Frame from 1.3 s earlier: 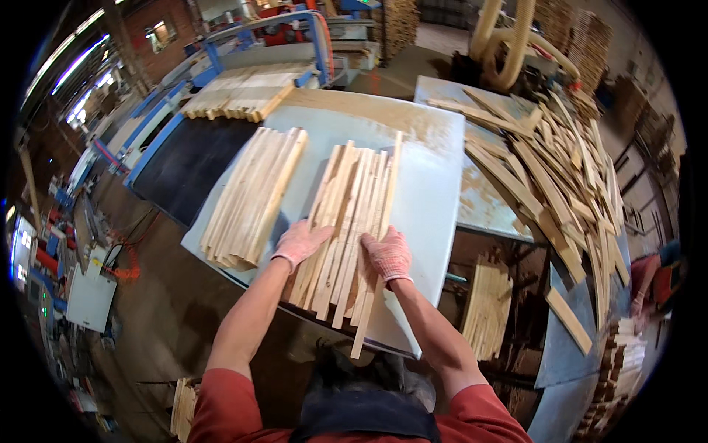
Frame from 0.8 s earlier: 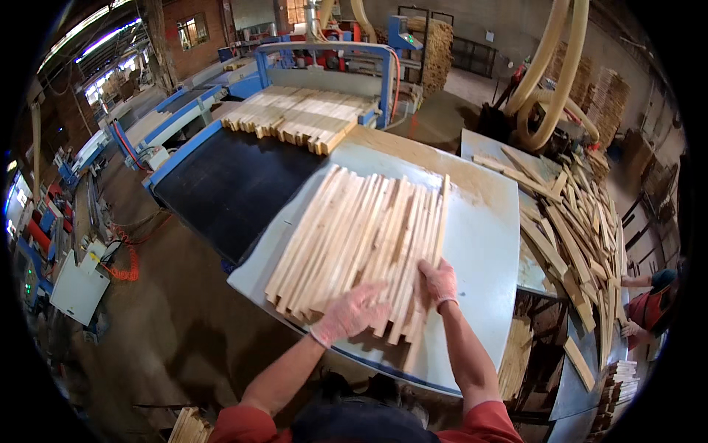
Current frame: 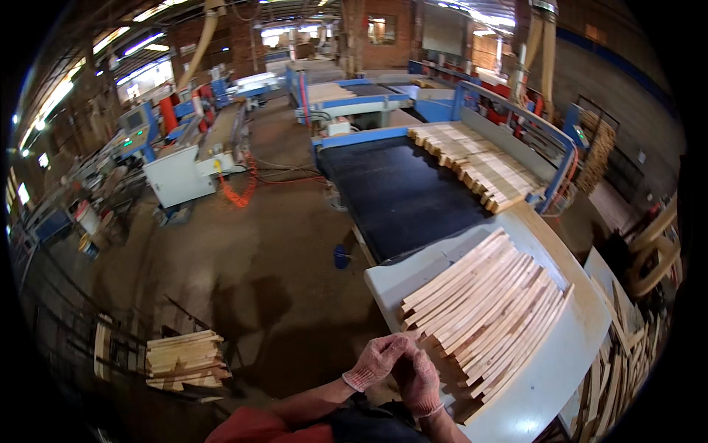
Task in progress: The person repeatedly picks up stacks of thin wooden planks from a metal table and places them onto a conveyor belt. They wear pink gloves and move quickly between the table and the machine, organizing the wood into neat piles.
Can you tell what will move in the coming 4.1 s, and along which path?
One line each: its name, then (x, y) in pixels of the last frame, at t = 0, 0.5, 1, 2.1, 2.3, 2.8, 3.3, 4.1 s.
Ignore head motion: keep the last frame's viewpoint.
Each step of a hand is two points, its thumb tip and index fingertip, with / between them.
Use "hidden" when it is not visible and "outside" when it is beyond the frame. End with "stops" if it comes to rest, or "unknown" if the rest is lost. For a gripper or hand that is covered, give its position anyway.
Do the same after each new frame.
left hand: (406, 342)/(413, 337) (370, 338)/(370, 345) (292, 290)/(302, 299) (254, 231)/(260, 238) (263, 215)/(267, 222) (264, 191)/(265, 200) (260, 198)/(260, 204) (270, 199)/(272, 207)
right hand: (426, 351)/(392, 343) (393, 350)/(358, 347) (311, 285)/(295, 281) (264, 214)/(260, 219) (277, 203)/(275, 206) (278, 186)/(273, 186) (264, 187)/(259, 185) (261, 197)/(262, 195)

